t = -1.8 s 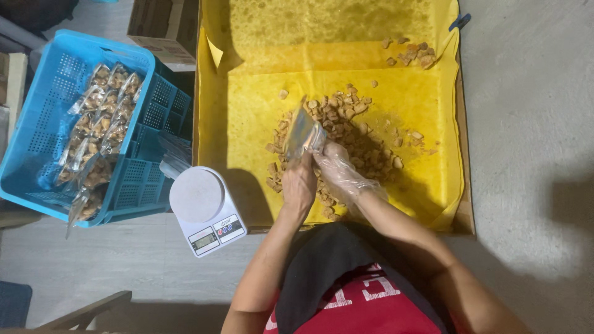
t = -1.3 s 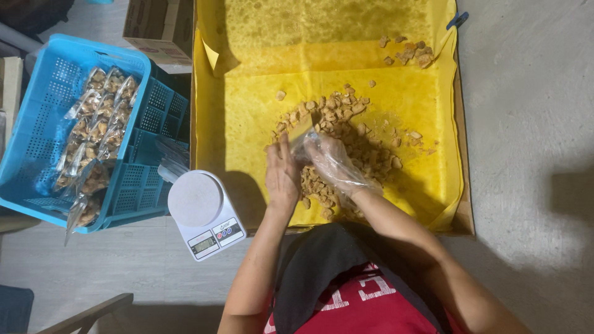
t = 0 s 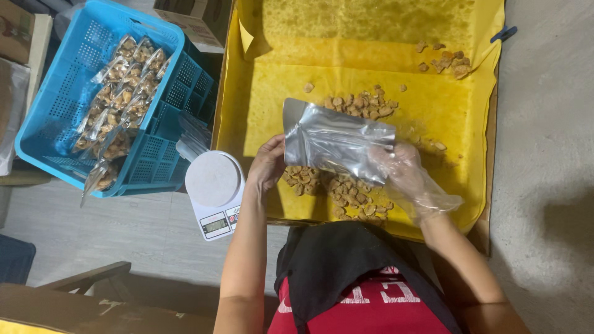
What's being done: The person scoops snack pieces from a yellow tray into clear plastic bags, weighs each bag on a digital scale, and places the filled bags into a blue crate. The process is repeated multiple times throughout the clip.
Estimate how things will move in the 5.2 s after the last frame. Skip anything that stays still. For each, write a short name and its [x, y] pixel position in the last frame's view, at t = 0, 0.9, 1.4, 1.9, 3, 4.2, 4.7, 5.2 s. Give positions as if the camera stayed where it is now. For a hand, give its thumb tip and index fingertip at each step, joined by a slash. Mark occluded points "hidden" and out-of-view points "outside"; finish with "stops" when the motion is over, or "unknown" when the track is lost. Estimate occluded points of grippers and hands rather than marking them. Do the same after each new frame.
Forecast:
clear plastic pouch with silver back: [338, 141] [352, 144] [353, 146] [346, 97] [272, 146] [355, 144] [355, 144] [277, 138]
golden snack pieces: [345, 184] [345, 184] [345, 184] [345, 184] [348, 148] [377, 124] [357, 122] [357, 122]
left hand: [284, 140]/[290, 136] [292, 148]/[296, 142] [294, 139]/[301, 144] [334, 112]/[337, 114] [259, 160]/[265, 140] [357, 159]/[338, 127] [344, 155]/[350, 134] [264, 152]/[265, 123]
right hand: [380, 157]/[368, 147] [398, 144]/[391, 144] [394, 150]/[390, 151] [340, 118]/[333, 95] [336, 179]/[324, 155] [378, 132]/[382, 103] [397, 101]/[409, 95] [286, 220]/[264, 195]

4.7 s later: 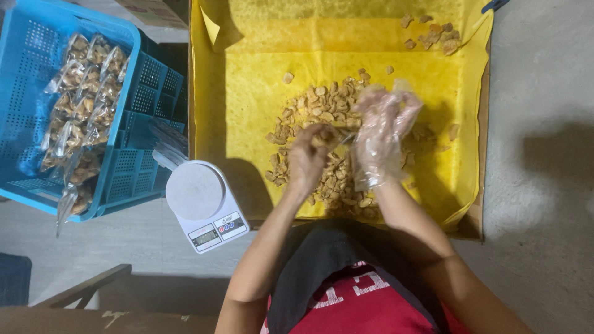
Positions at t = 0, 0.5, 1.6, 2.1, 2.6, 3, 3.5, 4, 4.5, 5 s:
clear plastic pouch with silver back: [332, 139] [246, 144] [257, 149] [299, 158] [346, 152] [328, 151] [299, 160] [278, 159] [300, 170] [324, 153]
golden snack pieces: [329, 121] [329, 121] [333, 150] [347, 146] [356, 139] [343, 134] [343, 134] [326, 128] [344, 155] [328, 147]
left hand: [321, 152]/[327, 128] [233, 160]/[231, 128] [249, 166]/[245, 133] [297, 169]/[302, 134] [347, 167]/[338, 127] [317, 160]/[322, 137] [287, 170]/[296, 149] [263, 171]/[267, 145] [286, 192]/[288, 155] [321, 172]/[316, 137]
right hand: [371, 96]/[386, 87] [272, 216]/[246, 193] [328, 177]/[316, 154] [352, 144]/[359, 118] [387, 142]/[374, 123] [431, 107]/[431, 90] [383, 81]/[397, 67] [313, 133]/[312, 104] [342, 139]/[343, 131] [344, 139]/[333, 136]

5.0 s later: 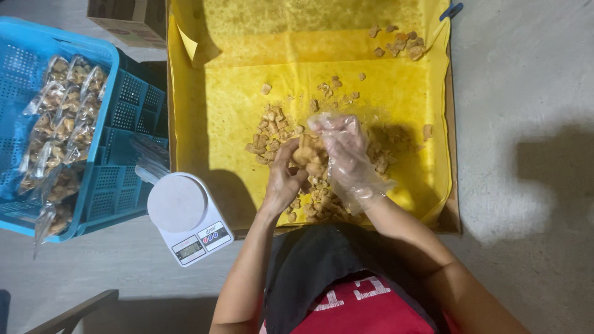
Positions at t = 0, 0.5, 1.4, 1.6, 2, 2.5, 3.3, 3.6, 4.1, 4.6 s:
clear plastic pouch with silver back: [309, 158] [305, 162] [277, 167] [264, 169] [163, 191] [125, 207] [130, 199] [135, 167] [250, 93] [262, 112]
left hand: [307, 175]/[301, 142] [298, 166]/[300, 141] [262, 179]/[265, 151] [252, 181]/[254, 153] [130, 222]/[121, 185] [71, 228]/[71, 221] [139, 219]/[116, 213] [104, 163]/[100, 158] [197, 88]/[201, 92] [220, 113]/[225, 97]
right hand: [326, 140]/[316, 139] [389, 126]/[395, 121] [366, 131]/[373, 128] [362, 132]/[368, 131] [345, 126]/[349, 122] [332, 130]/[335, 124] [318, 140]/[319, 134] [290, 162]/[291, 156] [312, 120]/[298, 116] [313, 131]/[308, 118]

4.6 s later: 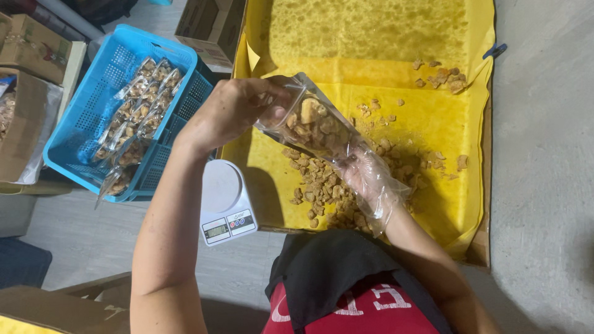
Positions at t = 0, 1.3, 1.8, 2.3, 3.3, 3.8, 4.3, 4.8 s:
clear plastic pouch with silver back: [311, 119] [265, 117] [266, 114] [259, 119] [302, 160] [323, 192] [332, 197] [329, 193]
left hand: [281, 109]/[287, 98] [263, 132]/[257, 123] [256, 125]/[255, 121] [261, 130]/[260, 114] [289, 132]/[282, 135] [306, 167]/[304, 164] [316, 158]/[315, 157] [317, 152]/[318, 150]
right hand: [352, 146]/[349, 134] [359, 120]/[361, 129] [311, 117]/[311, 113] [285, 115]/[276, 103] [324, 119]/[319, 119] [323, 155]/[320, 149] [341, 147]/[338, 143] [342, 144]/[335, 140]

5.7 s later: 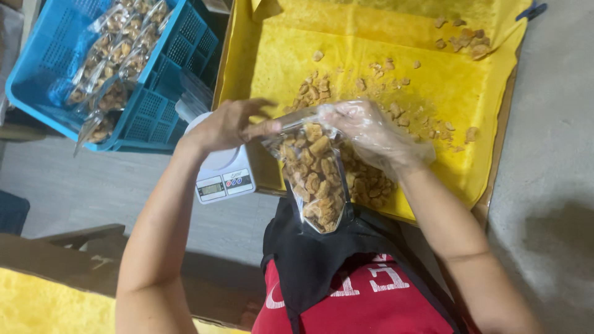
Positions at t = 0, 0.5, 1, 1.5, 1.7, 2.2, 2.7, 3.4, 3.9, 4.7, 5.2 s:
clear plastic pouch with silver back: [312, 169] [189, 76] [133, 53] stops
clear plastic pouch with silver back: hidden hidden hidden hidden hidden [204, 110] [203, 86] [365, 168] [357, 154] [364, 108] [356, 88]
left hand: [279, 129]/[271, 119] [161, 58]/[179, 58] [115, 59]/[118, 35] [178, 87]/[178, 91] [197, 110]/[193, 114] [203, 112]/[201, 116] [221, 100]/[224, 99] [383, 148]/[374, 161] [369, 148]/[367, 153] [355, 123]/[360, 109] [353, 124]/[353, 107]
right hand: [321, 118]/[315, 121] [331, 76]/[325, 71] [338, 76]/[330, 75] [314, 77]/[312, 80] [325, 84]/[320, 84] [372, 110]/[360, 97] [386, 94]/[379, 89] [366, 125]/[358, 90] [374, 115]/[371, 104] [373, 114]/[366, 97] [373, 114]/[368, 91]

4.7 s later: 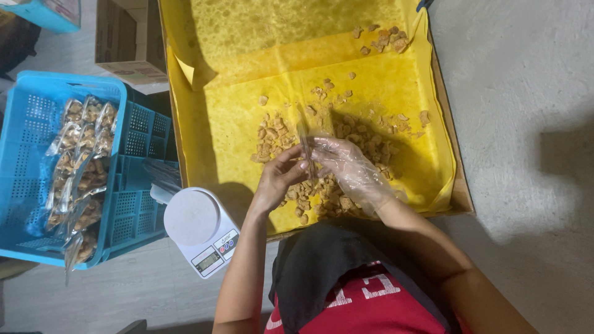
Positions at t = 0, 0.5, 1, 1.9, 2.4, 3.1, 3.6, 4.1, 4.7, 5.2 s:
clear plastic pouch with silver back: [306, 148] [292, 135] [295, 135] [304, 139] [307, 126] [306, 142] [294, 149] [301, 145] [308, 145] [311, 149]
left hand: [305, 163]/[306, 146] [304, 164]/[301, 146] [307, 163]/[304, 157] [308, 170]/[306, 156] [301, 161]/[291, 137] [240, 145]/[247, 139] [257, 154]/[256, 141] [245, 155]/[250, 151] [253, 167]/[258, 155] [249, 153]/[261, 155]
right hand: [312, 155]/[303, 139] [310, 156]/[299, 137] [310, 157]/[307, 157] [316, 155]/[314, 159] [308, 151]/[303, 132] [360, 143]/[347, 134] [353, 142]/[331, 137] [337, 152]/[323, 144] [345, 143]/[339, 135] [358, 141]/[350, 141]

